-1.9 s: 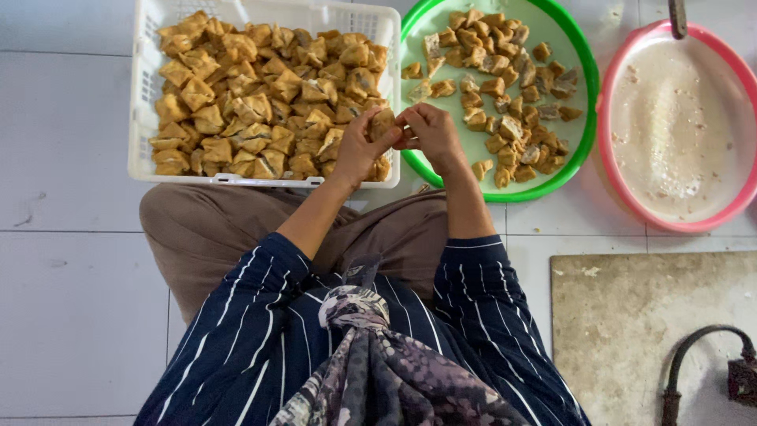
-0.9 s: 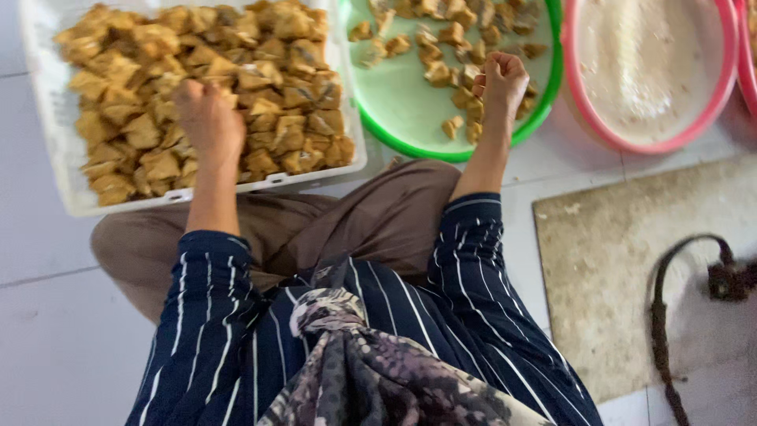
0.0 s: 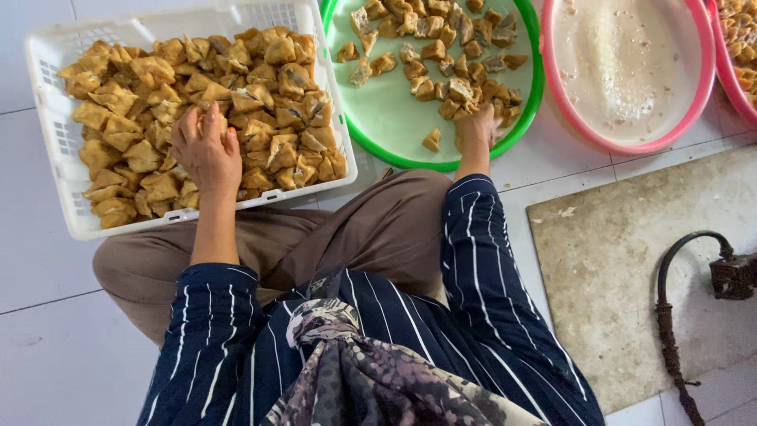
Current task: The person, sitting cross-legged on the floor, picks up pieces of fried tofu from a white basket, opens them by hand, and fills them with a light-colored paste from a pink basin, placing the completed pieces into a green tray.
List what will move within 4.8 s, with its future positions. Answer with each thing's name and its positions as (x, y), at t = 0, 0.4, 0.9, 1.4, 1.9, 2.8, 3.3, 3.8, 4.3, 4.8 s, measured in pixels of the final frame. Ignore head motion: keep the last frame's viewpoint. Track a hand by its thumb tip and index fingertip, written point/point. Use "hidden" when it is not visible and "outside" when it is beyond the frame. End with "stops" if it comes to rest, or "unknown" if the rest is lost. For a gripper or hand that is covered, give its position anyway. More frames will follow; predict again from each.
golden fried tofu piece: hidden (444, 152) (426, 158) (423, 159) (313, 109) (261, 134) (261, 131) (258, 134) (250, 131) (251, 132)
left hand: (228, 130)/(212, 107) (233, 129)/(223, 109) (225, 131)/(215, 114) (216, 131)/(209, 116) (253, 138)/(246, 119) (251, 139)/(245, 125) (262, 143)/(249, 118) (260, 143)/(251, 120) stops
right hand: (464, 115)/(477, 107) (432, 142)/(445, 124) (410, 167)/(409, 159) (412, 162)/(405, 160) (320, 107)/(314, 81) (276, 143)/(274, 114) (277, 144)/(266, 115) (268, 147)/(266, 123) (259, 151)/(253, 114) (257, 156)/(242, 115)

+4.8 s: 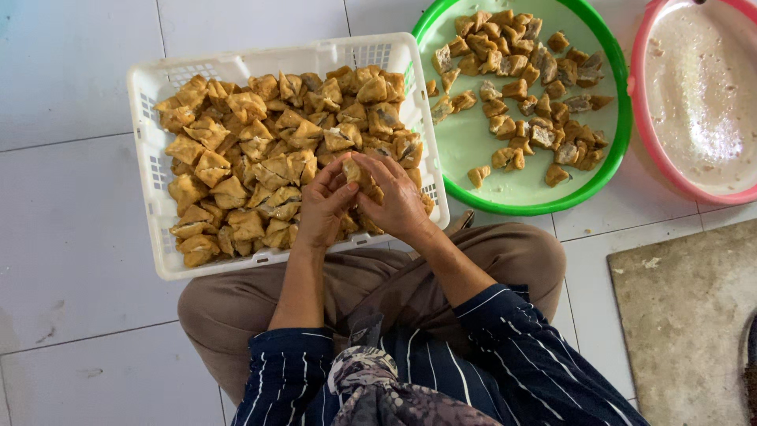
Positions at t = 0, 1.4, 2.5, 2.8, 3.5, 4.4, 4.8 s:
golden fried tofu piece: (354, 173) (364, 169) (360, 157) (359, 155) hidden hidden hidden
left hand: (356, 183)/(348, 157) (358, 183)/(344, 165) (342, 176)/(343, 161) (343, 178)/(346, 162) stops
right hand: (359, 198)/(352, 156) (392, 173)/(369, 154) (372, 165)/(356, 139) (366, 162)/(352, 150) (512, 153)/(508, 138) (456, 177)/(455, 169) (452, 174)/(452, 161)

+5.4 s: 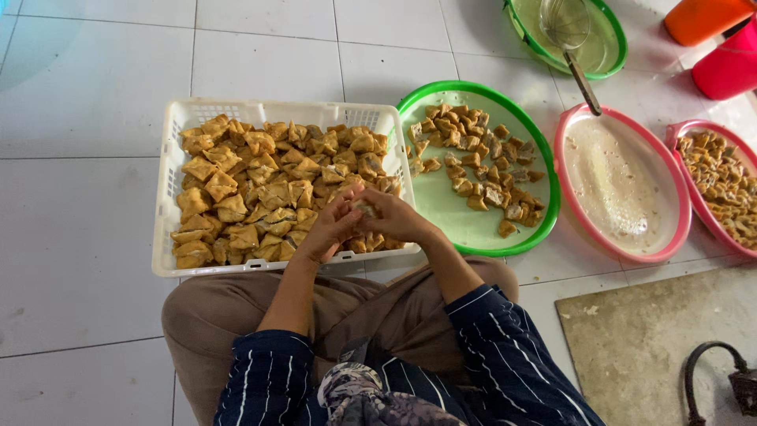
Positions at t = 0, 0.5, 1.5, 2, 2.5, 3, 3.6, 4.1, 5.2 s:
golden fried tofu piece: (363, 208) (368, 204) (371, 197) (370, 197) (362, 199) (363, 200) (356, 202) (360, 174) hidden
left hand: (361, 210)/(360, 189) (361, 211)/(364, 196) (359, 208)/(358, 199) (361, 209)/(355, 195) (358, 207)/(347, 188) (359, 207)/(350, 190) (358, 209)/(347, 192) (349, 201)/(344, 190) (357, 243)/(350, 229)
right hand: (356, 217)/(353, 200) (376, 205)/(367, 186) (367, 206)/(366, 189) (371, 207)/(363, 190) (360, 207)/(360, 189) (359, 205)/(360, 191) (352, 222)/(348, 192) (355, 178)/(357, 156) (368, 183)/(351, 153)

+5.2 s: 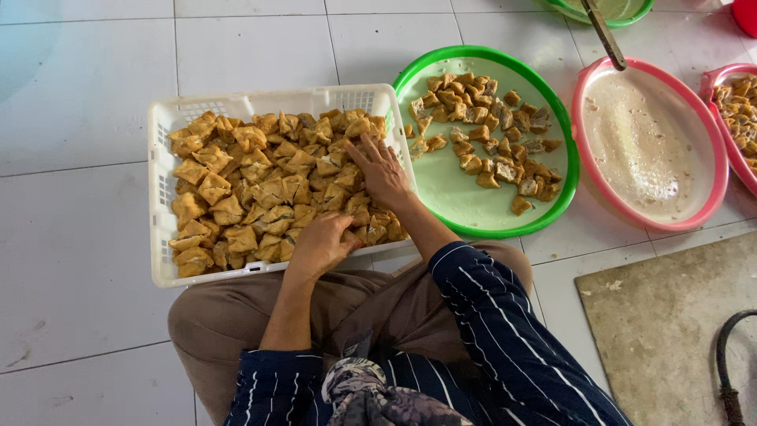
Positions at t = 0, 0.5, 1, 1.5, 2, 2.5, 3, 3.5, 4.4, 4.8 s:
fried tofu piece with white inside: hidden (347, 223) (334, 213) (329, 209) (331, 206) (335, 206) (340, 201) (343, 200) (335, 202) (395, 155)
small fried tofu piece: hidden hidden hidden hidden hidden (483, 166) (465, 161) (346, 189) hidden hidden
left hand: (360, 239)/(352, 224) (357, 226)/(353, 223) (344, 200)/(345, 202) (343, 198)/(341, 195) (345, 197)/(343, 192) (343, 197)/(340, 185) (341, 203)/(336, 179) (340, 197)/(338, 180) (339, 199)/(329, 177) (315, 191)/(315, 178)
right hand: (368, 172)/(347, 142) (373, 172)/(348, 146) (426, 136)/(422, 122) (415, 176)/(421, 168) (463, 176)/(476, 165) (459, 177)/(472, 164) (452, 174)/(459, 170) (346, 188)/(333, 180) (341, 213)/(323, 189) (397, 153)/(401, 131)

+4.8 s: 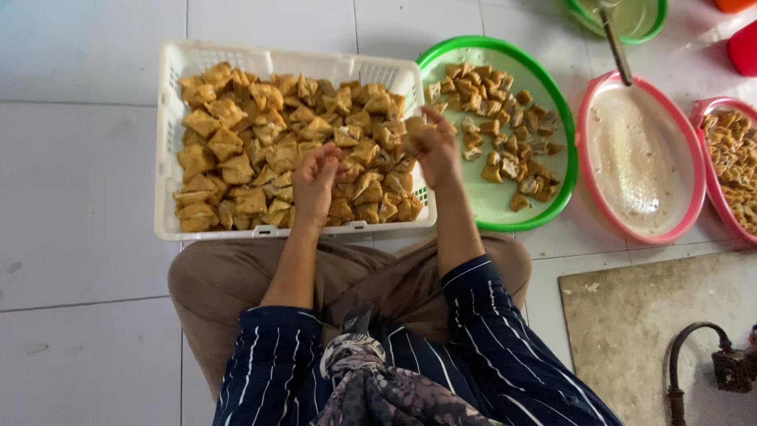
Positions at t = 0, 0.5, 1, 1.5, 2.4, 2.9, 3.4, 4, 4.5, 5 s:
fried tofu piece with white inside: (414, 134) (401, 119) (373, 109) (313, 105) hidden hidden hidden hidden hidden hidden
golden fried tofu piece: hidden hidden hidden hidden hidden hidden (460, 170) (392, 166) (373, 162) (360, 161)
left hand: (334, 159)/(334, 146) (328, 161)/(328, 150) (327, 158)/(328, 149) (320, 156)/(322, 147) (320, 156)/(321, 146) (321, 154)/(321, 146) (326, 156)/(326, 147) (360, 162)/(362, 147) (356, 162)/(358, 153) (355, 163)/(355, 152)
right hand: (417, 132)/(424, 110) (396, 119)/(395, 102) (377, 127)/(363, 107) (317, 112)/(301, 100) (401, 87)/(394, 84) (469, 159)/(481, 131) (453, 171)/(460, 158) (396, 172)/(388, 152) (374, 173)/(371, 151) (373, 166)/(368, 151)

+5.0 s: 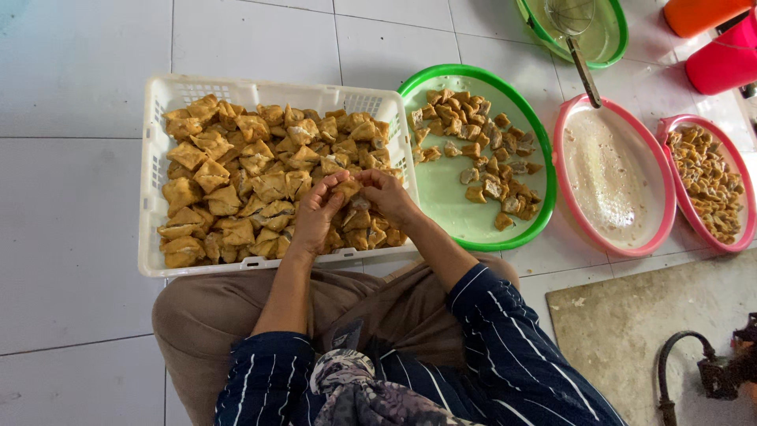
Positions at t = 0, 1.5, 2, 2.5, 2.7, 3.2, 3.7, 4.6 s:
golden fried tofu piece: (347, 189) (379, 161) (385, 128) (344, 126) (339, 125) hidden hidden hidden
fried tofu piece with pale cut side: hidden hidden hidden hidden hidden hidden (423, 168) (363, 185)
left hand: (341, 192)/(341, 181) (325, 190)/(325, 174) (317, 186)/(317, 175) (316, 185)/(316, 174) (316, 185)/(318, 174) (318, 187)/(318, 176) (321, 184)/(320, 173) (349, 194)/(347, 167)
right hand: (359, 194)/(354, 178) (381, 166)/(380, 149) (383, 132)/(382, 112) (348, 129)/(340, 122) (345, 135)/(332, 117) (440, 156)/(437, 136) (414, 174)/(421, 162) (357, 199)/(360, 177)

